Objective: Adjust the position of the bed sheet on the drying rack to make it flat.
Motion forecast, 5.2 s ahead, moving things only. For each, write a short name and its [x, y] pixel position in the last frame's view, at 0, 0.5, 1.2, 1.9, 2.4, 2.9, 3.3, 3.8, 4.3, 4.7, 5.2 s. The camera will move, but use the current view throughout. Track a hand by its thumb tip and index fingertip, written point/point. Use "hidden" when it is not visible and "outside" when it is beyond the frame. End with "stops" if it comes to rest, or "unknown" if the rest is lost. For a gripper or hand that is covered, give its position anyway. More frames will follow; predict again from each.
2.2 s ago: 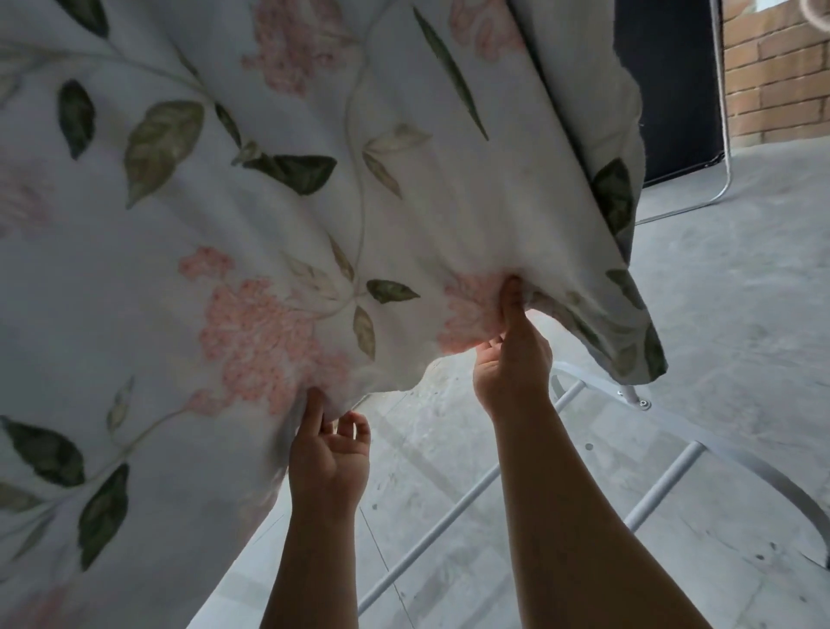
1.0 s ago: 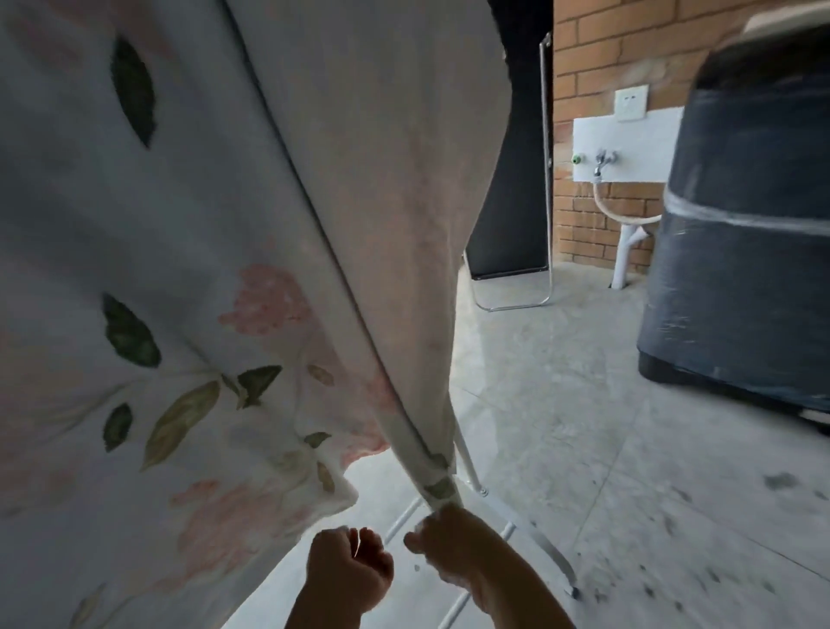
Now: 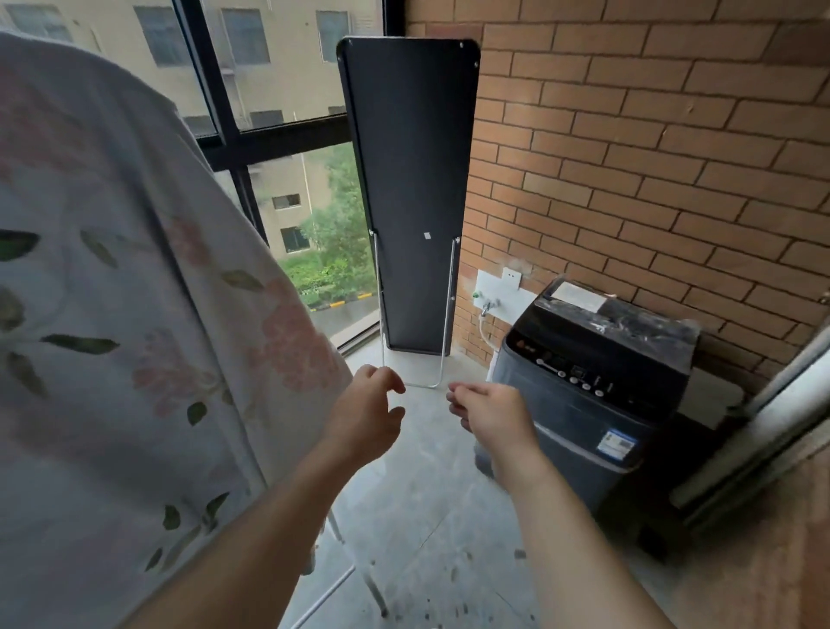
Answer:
white floral bed sheet: [130, 337] [130, 337] [142, 332] [92, 335] [174, 344] [192, 336] [194, 320] [174, 311] [227, 327] [218, 320] [193, 317]
left hand: [400, 405]/[401, 389] [362, 395]/[363, 382] [383, 343]/[376, 334] [324, 312]/[320, 294] [310, 286]/[308, 284] [323, 268]/[313, 277] [319, 245]/[306, 253] [321, 198]/[318, 182] [337, 186]/[330, 171] [325, 168]/[310, 148] [292, 142]/[281, 127]
right hand: [457, 389]/[445, 387] [465, 308]/[459, 309] [421, 293]/[414, 297] [310, 274]/[302, 279] [287, 285]/[291, 287] [307, 261]/[293, 263] [312, 236]/[303, 225] [288, 219]/[281, 213] [297, 196]/[287, 193] [294, 173]/[272, 147] [286, 157]/[267, 146]

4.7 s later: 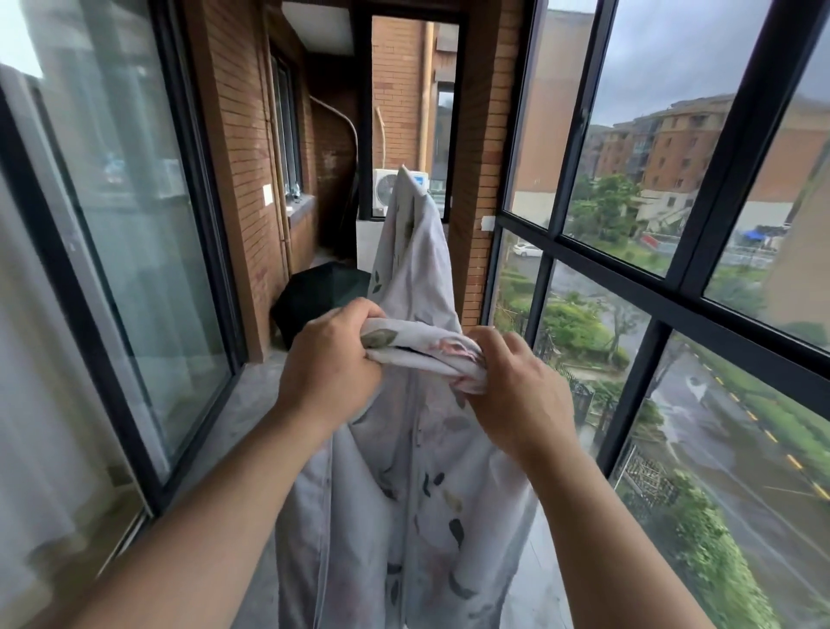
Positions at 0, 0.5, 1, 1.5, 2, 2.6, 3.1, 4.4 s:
white floral bed sheet: [415, 389] [427, 373] [439, 359] [429, 293] [414, 254] [422, 261] [424, 255] [422, 251]
left hand: [371, 345]/[386, 325] [380, 305]/[398, 295] [457, 295]/[432, 297] [421, 180]/[431, 192] [402, 169]/[409, 182] [420, 179]/[418, 179] [402, 190]/[404, 182] [394, 244]/[400, 240]
right hand: [463, 373]/[470, 336] [465, 353]/[468, 331] [484, 289]/[486, 284] [468, 192]/[442, 201] [423, 165]/[422, 173] [437, 179]/[431, 185] [426, 178]/[423, 181] [416, 171]/[412, 195]

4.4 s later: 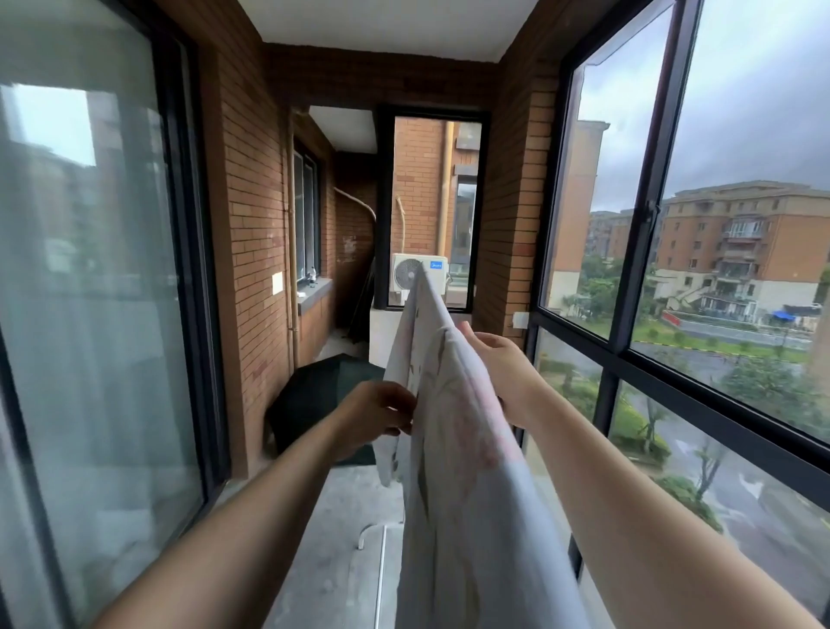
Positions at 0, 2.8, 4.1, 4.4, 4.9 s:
white floral bed sheet: [460, 447] outside outside outside outside
left hand: [408, 422]/[420, 414] outside outside outside outside/[471, 591]
right hand: [453, 312]/[443, 341] outside/[588, 595] outside outside outside

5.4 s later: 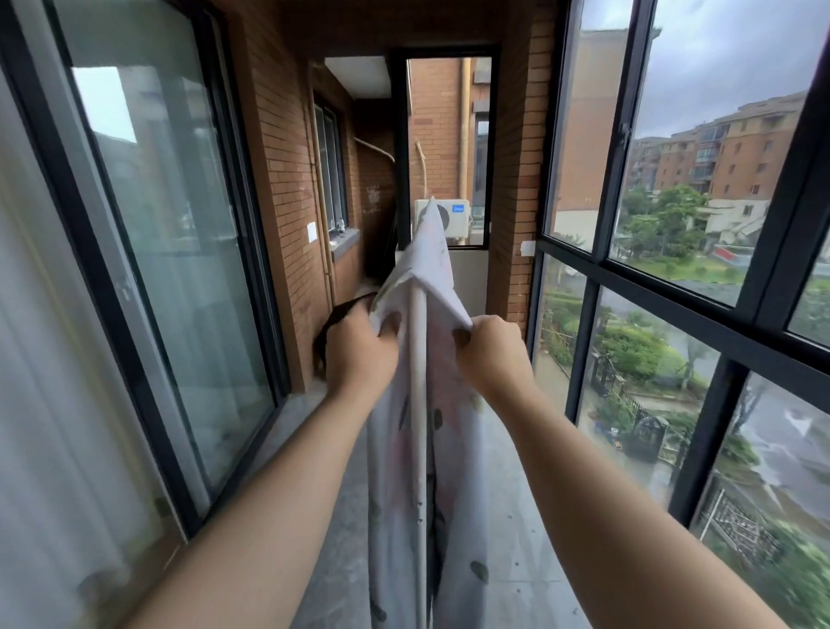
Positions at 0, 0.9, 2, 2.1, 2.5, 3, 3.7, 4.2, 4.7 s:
white floral bed sheet: [438, 363] [444, 400] [445, 418] [445, 422] [448, 458] [437, 521] [442, 539] [435, 541] [432, 529]
left hand: [387, 310]/[383, 314] [353, 405]/[348, 422] [357, 501]/[353, 509] [370, 507]/[359, 516] [412, 586]/[395, 584] outside outside outside outside
right hand: [470, 331]/[471, 352] [493, 425]/[500, 443] [500, 526]/[493, 525] [489, 537]/[486, 529] [459, 603]/[460, 609] outside outside outside outside

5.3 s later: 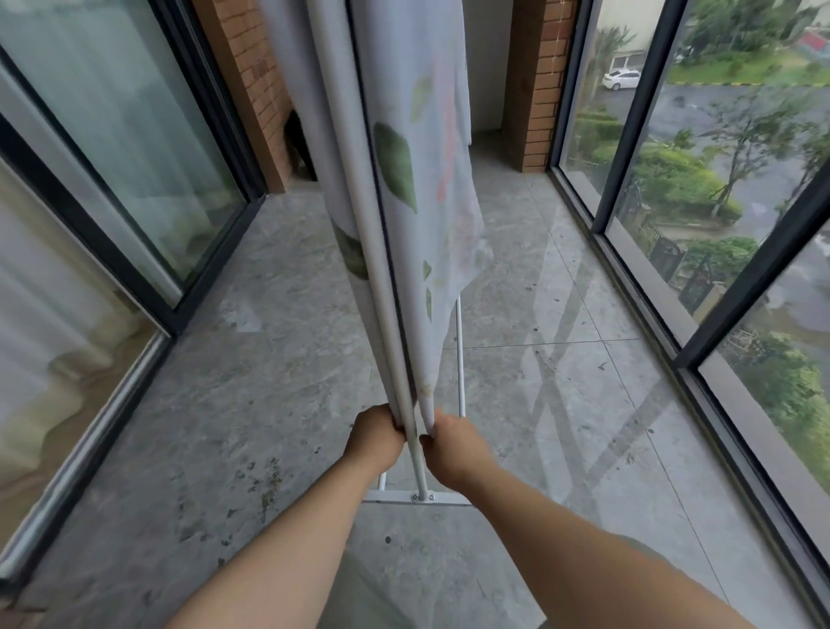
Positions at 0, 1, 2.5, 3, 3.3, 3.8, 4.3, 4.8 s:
white floral bed sheet: [415, 195] [266, 135] [266, 135] [266, 135] [266, 135] [266, 135] [266, 135] outside
left hand: [403, 428]/[405, 433] outside outside outside outside outside outside outside
right hand: [428, 438]/[419, 420] outside outside outside outside outside outside outside

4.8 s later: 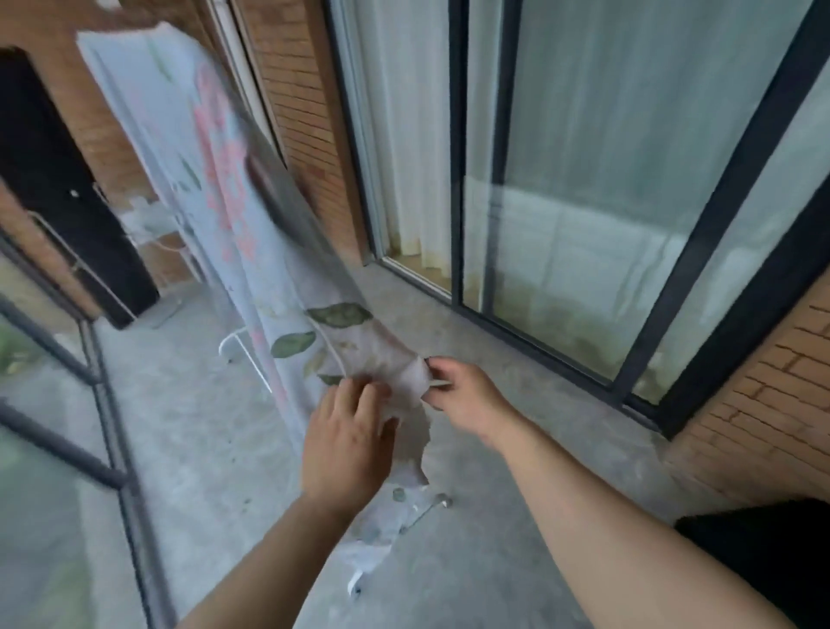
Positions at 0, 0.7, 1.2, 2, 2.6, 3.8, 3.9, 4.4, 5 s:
white floral bed sheet: [279, 266] [326, 322] [361, 371] [361, 348] [327, 275] [214, 170] [212, 166] [207, 171] [220, 180]
left hand: [389, 427]/[378, 400] [363, 390]/[369, 387] [292, 352]/[323, 290] [281, 334]/[249, 327] [261, 214]/[222, 178] [129, 29]/[159, 63] [121, 27]/[146, 50] [94, 42]/[126, 61] [110, 45]/[141, 70]
right hand: [422, 397]/[407, 375] [462, 301]/[459, 294] [501, 307]/[485, 277] [449, 233]/[416, 218] [355, 158]/[330, 106] [169, 32]/[170, 50] [171, 26]/[160, 43] [151, 34]/[160, 40] [134, 48]/[136, 62]

